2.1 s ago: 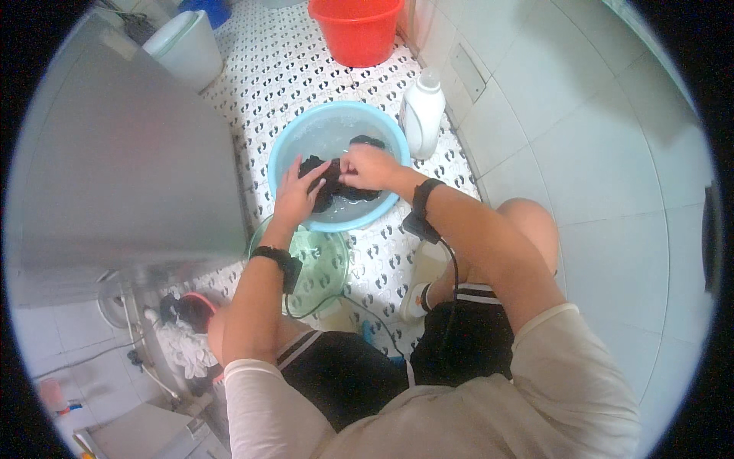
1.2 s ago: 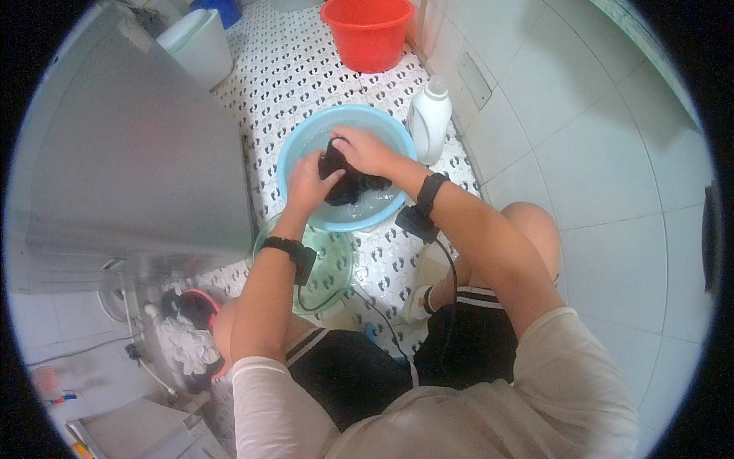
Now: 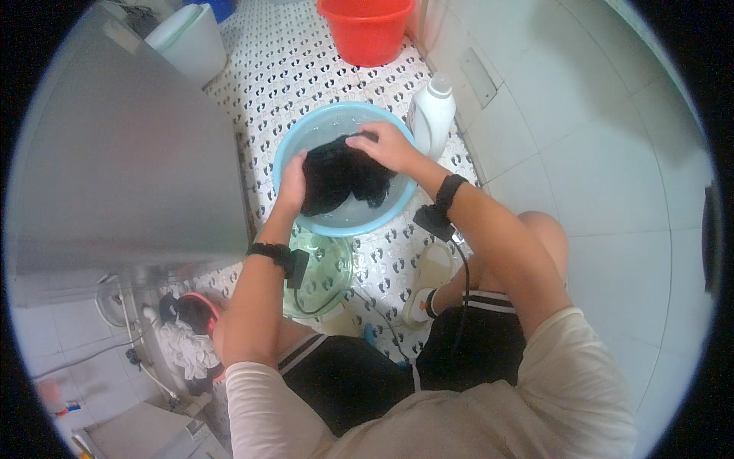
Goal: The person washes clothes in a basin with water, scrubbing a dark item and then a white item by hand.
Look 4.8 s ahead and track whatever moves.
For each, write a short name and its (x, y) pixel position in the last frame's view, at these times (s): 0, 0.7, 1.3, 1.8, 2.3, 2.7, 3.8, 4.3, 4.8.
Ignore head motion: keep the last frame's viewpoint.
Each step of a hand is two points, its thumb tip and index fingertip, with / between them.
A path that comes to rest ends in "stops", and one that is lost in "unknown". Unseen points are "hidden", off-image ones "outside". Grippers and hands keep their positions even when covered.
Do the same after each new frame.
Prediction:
wet black garment: (342, 173) (343, 179) (343, 195) (338, 184) (345, 175) (342, 153) (352, 191) (354, 195) (352, 198)
left hand: (304, 154)/(313, 157) (345, 204)/(321, 149) (348, 200)/(331, 168) (338, 194)/(324, 174) (321, 165)/(310, 157) (300, 130)/(291, 120) (346, 216)/(332, 163) (349, 207)/(342, 180) (342, 207)/(339, 187)
right hand: (347, 143)/(355, 141) (358, 202)/(346, 145) (348, 192)/(347, 173) (347, 190)/(347, 161) (346, 155)/(346, 137) (331, 116)/(334, 97) (370, 206)/(351, 155) (359, 194)/(354, 176) (361, 197)/(354, 177)

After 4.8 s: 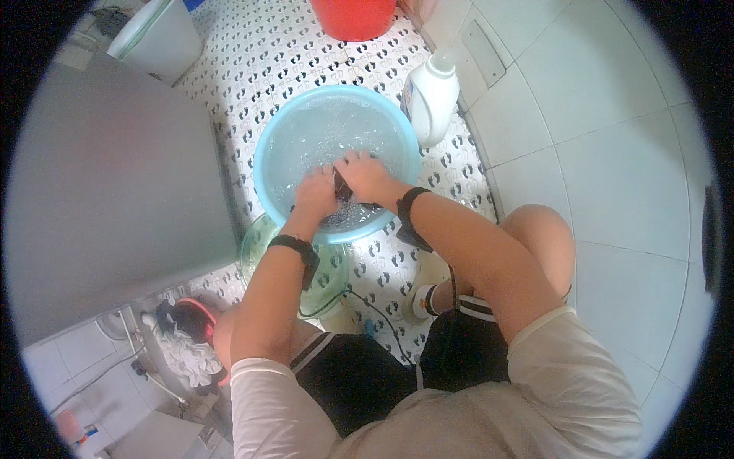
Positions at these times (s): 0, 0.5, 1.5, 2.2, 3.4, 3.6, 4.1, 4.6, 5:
wet black garment: (343, 189) (347, 188) (343, 141) (344, 176) (333, 179) (331, 182) (337, 173) (332, 170) (341, 163)
left hand: (332, 199)/(328, 178) (340, 207)/(322, 188) (307, 145)/(298, 134) (337, 196)/(315, 169) (328, 195)/(324, 168) (332, 192)/(325, 173) (328, 198)/(308, 163) (329, 181)/(313, 156) (322, 157)/(307, 135)
right hand: (353, 188)/(343, 167) (356, 193)/(351, 161) (345, 82)/(356, 61) (352, 171)/(352, 146) (332, 188)/(328, 165) (344, 181)/(340, 169) (340, 190)/(338, 152) (341, 170)/(346, 142) (347, 143)/(350, 121)

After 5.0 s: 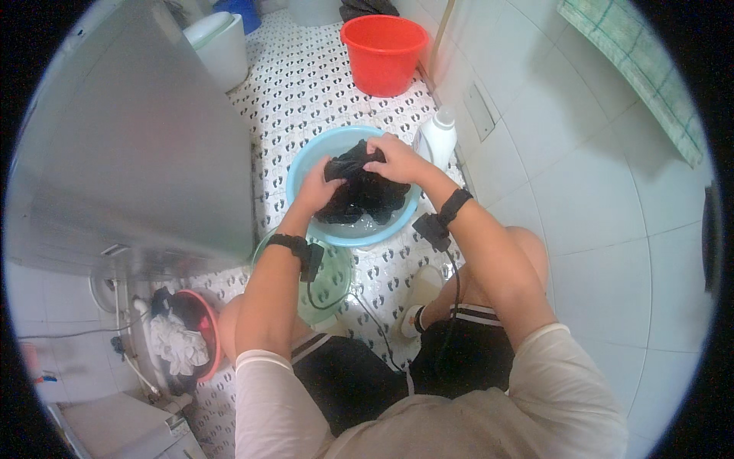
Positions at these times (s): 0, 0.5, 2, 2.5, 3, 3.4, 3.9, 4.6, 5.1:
wet black garment: (358, 187) (343, 164) (347, 207) (350, 216) (347, 208) (347, 195) (347, 185) (348, 204) (348, 209)
left hand: (342, 182)/(334, 163) (324, 155)/(311, 139) (345, 231)/(336, 190) (344, 223)/(339, 212) (351, 220)/(338, 196) (331, 187)/(320, 179) (322, 182)/(317, 166) (340, 236)/(335, 179) (340, 228)/(340, 173)
right hand: (365, 170)/(370, 154) (369, 131)/(382, 125) (359, 225)/(346, 174) (352, 217)/(351, 205) (356, 219)/(352, 186) (358, 182)/(354, 165) (367, 171)/(361, 161) (367, 221)/(354, 173) (359, 224)/(347, 173)

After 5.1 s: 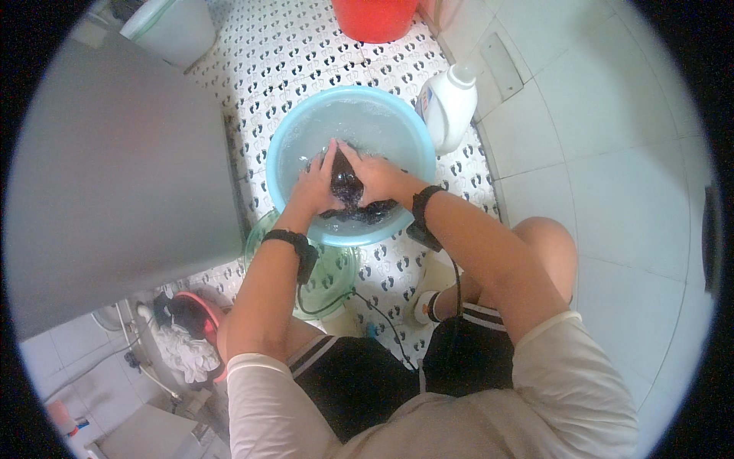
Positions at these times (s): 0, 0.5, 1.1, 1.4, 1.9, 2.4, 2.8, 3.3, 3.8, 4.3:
wet black garment: (347, 186) (357, 194) (343, 187) (339, 184) (351, 176) (342, 163) (343, 176) (346, 177) (346, 177) (343, 207)
left hand: (340, 208)/(334, 143) (342, 190)/(337, 178) (341, 203)/(331, 167) (339, 199)/(325, 157) (332, 168)/(310, 146) (321, 144)/(293, 134) (339, 208)/(314, 175) (346, 213)/(326, 142) (344, 194)/(335, 148) (343, 185)/(335, 165)
right hand: (362, 204)/(343, 143) (350, 193)/(348, 180) (350, 193)/(345, 165) (352, 191)/(337, 155) (358, 149)/(352, 124) (354, 131)/(342, 92) (367, 191)/(357, 160) (372, 196)/(342, 134) (353, 187)/(336, 146) (346, 182)/(344, 168)

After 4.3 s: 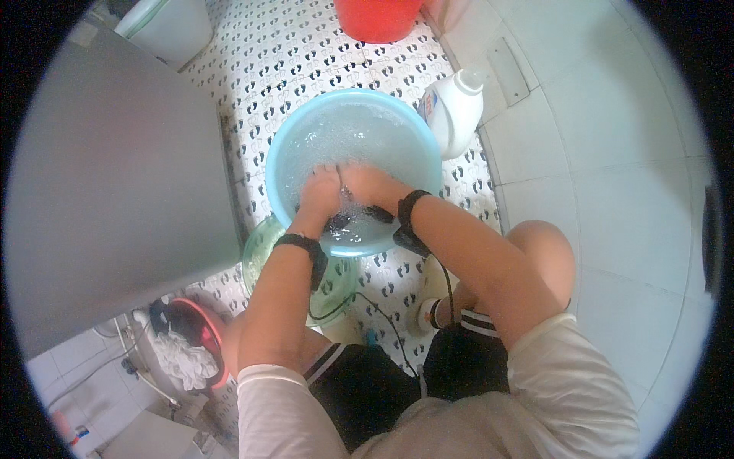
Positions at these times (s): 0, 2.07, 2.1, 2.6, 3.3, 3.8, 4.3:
wet black garment: (344, 215) (353, 192) (353, 191) (342, 186) (342, 196) (341, 135) (336, 136)
left hand: (344, 192)/(336, 172) (348, 229)/(327, 156) (348, 229)/(327, 158) (343, 205)/(333, 188) (348, 204)/(335, 174) (333, 148)/(311, 112) (327, 118)/(316, 105)
right hand: (348, 189)/(345, 175) (378, 210)/(351, 146) (378, 209)/(349, 146) (359, 203)/(343, 167) (358, 197)/(344, 166) (348, 135)/(347, 108) (330, 120)/(322, 106)

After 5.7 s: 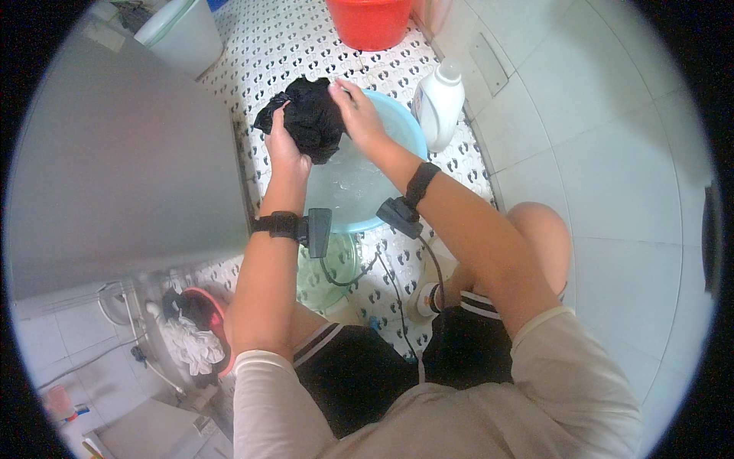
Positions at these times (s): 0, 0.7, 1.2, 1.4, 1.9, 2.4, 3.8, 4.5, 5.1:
wet black garment: (310, 118) (325, 107) (318, 121) (321, 130) (315, 128) (318, 123) (309, 129) stops
left hand: (288, 106)/(295, 101) (308, 106)/(295, 92) (328, 108)/(316, 97) (311, 109)/(311, 112) (297, 107)/(303, 112) (285, 106)/(311, 100) (306, 112)/(304, 112) (299, 110)/(307, 116) (291, 107)/(305, 107)
right hand: (321, 98)/(331, 85) (332, 67)/(314, 81) (322, 101)/(311, 115) (322, 108)/(322, 124) (318, 107)/(318, 114) (323, 96)/(322, 95) (316, 93)/(305, 111) (316, 108)/(321, 113) (307, 108)/(319, 96)

